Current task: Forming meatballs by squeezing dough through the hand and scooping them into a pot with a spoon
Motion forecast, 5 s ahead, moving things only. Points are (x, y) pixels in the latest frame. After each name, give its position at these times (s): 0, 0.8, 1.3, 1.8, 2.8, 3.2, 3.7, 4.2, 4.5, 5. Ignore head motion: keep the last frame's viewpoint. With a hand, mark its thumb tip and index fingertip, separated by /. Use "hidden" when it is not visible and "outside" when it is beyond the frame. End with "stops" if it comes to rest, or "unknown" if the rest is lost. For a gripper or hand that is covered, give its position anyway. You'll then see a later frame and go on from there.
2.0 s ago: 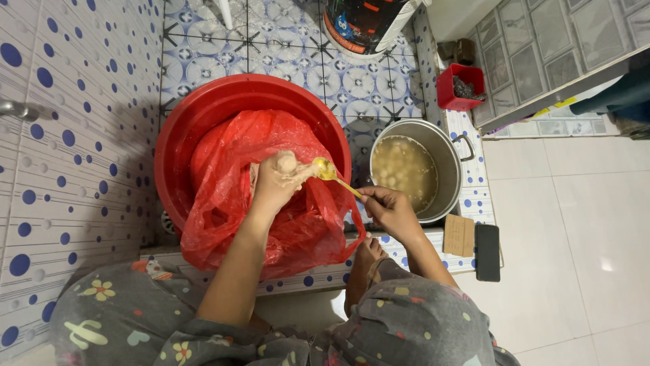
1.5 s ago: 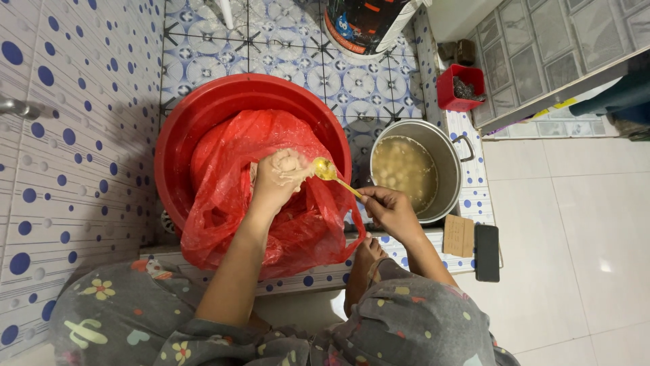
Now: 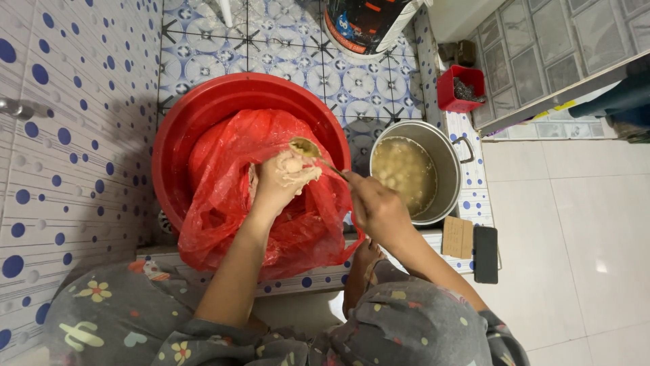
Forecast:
gold metal spoon: (320, 160) (335, 173) (400, 162) (328, 196) (350, 174) (352, 172) (350, 173) (350, 174) (351, 173) (332, 163)
lump of beige dough: (291, 170) (292, 180) (296, 174) (310, 176) (293, 169) (297, 171) (297, 169) (298, 173) (299, 169) (302, 174)
small round meatball: (292, 164) (326, 163) hidden hidden hidden hidden hidden hidden hidden hidden
left hand: (316, 173)/(304, 166) (301, 183)/(295, 182) (303, 172)/(294, 177) (320, 181)/(315, 172) (312, 168)/(299, 176) (310, 159)/(308, 160) (311, 166)/(303, 170) (316, 172)/(309, 172) (317, 176)/(309, 172) (321, 173)/(312, 169)
right hand: (353, 188)/(343, 177) (363, 196)/(355, 189) (406, 182)/(405, 175) (350, 202)/(341, 197) (373, 197)/(367, 189) (374, 196)/(370, 188) (373, 196)/(367, 189) (373, 197)/(367, 190) (373, 197)/(368, 189) (359, 190)/(350, 180)

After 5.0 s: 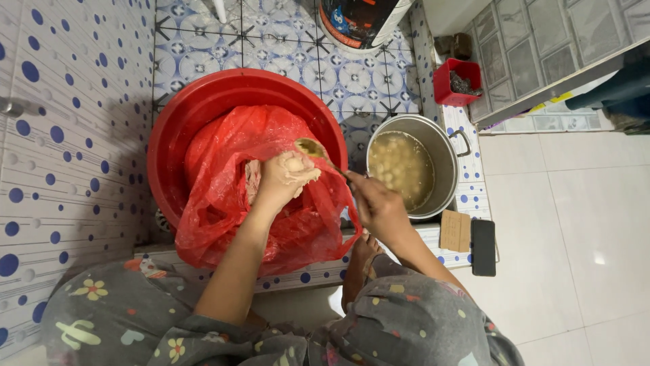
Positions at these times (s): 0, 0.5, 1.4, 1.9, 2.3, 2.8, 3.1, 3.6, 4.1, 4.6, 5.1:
gold metal spoon: (326, 159) (312, 179) (407, 201) (402, 180) (394, 184) (395, 181) (395, 181) (396, 181) (400, 183) (399, 186) (389, 176)
lump of beige dough: (297, 170) (294, 182) (270, 179) (266, 175) (258, 179) (254, 180) (254, 180) (262, 174) (263, 180) (263, 186) (271, 183)
left hand: (316, 169)/(307, 165) (307, 178)/(306, 175) (285, 201)/(282, 198) (282, 185)/(274, 174) (251, 191)/(246, 191) (231, 206)/(229, 204) (260, 225)/(258, 217) (262, 178)/(267, 164) (253, 164)/(247, 159) (245, 175)/(237, 169) (282, 179)/(283, 179)
right hand: (354, 186)/(344, 175) (340, 200)/(329, 193) (423, 214)/(423, 215) (414, 200)/(409, 193) (408, 203)/(404, 196) (408, 201)/(404, 195) (407, 200)/(404, 193) (410, 202)/(406, 195) (412, 205)/(409, 198) (413, 208)/(410, 201) (404, 202)/(401, 194)

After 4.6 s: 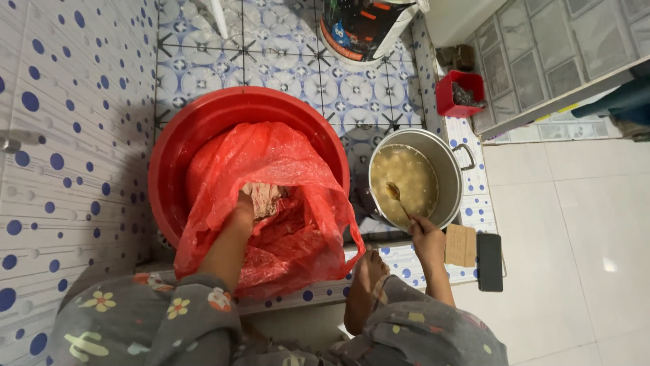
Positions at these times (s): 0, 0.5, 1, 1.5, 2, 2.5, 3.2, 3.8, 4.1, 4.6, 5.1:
gold metal spoon: (399, 200) (388, 191) (299, 194) (289, 149) (317, 180) (313, 172) (312, 169) (313, 172) (311, 170) (277, 173) (282, 185)
small round meatball: hidden hidden hidden hidden hidden (242, 182) (251, 182) (250, 181) (253, 180) (257, 178) (266, 179)
left hand: (244, 188)/(237, 183) (279, 196)/(280, 196) (268, 203)/(267, 197) (270, 192)/(263, 178) (235, 174)/(256, 186) (273, 190)/(259, 193) (278, 187)/(263, 196) (273, 188)/(264, 190) (271, 182)/(268, 183) (277, 182)/(271, 185) (280, 186)/(278, 182)
right hand: (413, 222)/(411, 215) (404, 217)/(401, 209) (330, 198)/(321, 195) (317, 163)/(308, 157) (349, 201)/(338, 192) (343, 193)/(334, 184) (343, 191)/(335, 181) (341, 195)/(333, 185) (337, 194)/(329, 183) (315, 197)/(304, 190) (316, 205)/(307, 199)

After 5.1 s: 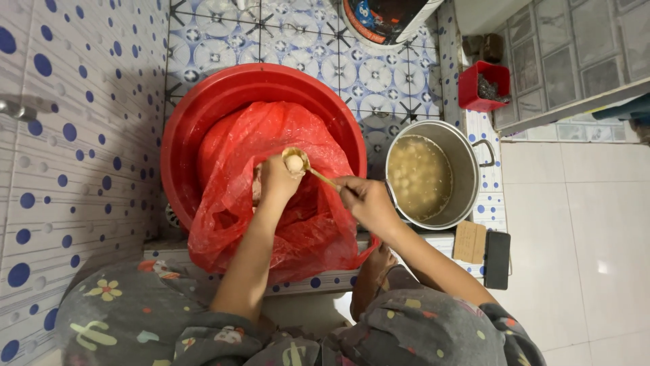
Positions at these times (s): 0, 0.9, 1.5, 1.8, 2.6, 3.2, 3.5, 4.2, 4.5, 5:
gold metal spoon: (310, 170) (423, 162) (422, 157) (331, 187) (302, 173) (327, 143) (355, 153) (359, 154) (359, 155) (345, 158)
lump of beige dough: (290, 176) (278, 181) (283, 187) (284, 203) (280, 199) (286, 200) (288, 186) (299, 186) (297, 182) (295, 179)
left hand: (301, 170)/(298, 165) (284, 203)/(278, 176) (292, 182)/(292, 186) (303, 191)/(300, 193) (294, 199)/(289, 181) (301, 196)/(297, 182) (289, 163)/(292, 168) (313, 176)/(304, 166) (317, 176)/(311, 160) (311, 173)/(303, 173)
right hand: (343, 192)/(333, 186) (429, 178)/(428, 173) (429, 177)/(428, 171) (364, 195)/(354, 191) (327, 173)/(316, 172) (352, 170)/(344, 158) (380, 182)/(373, 169) (383, 183)/(379, 172) (384, 185)/(378, 173) (374, 189)/(366, 176)

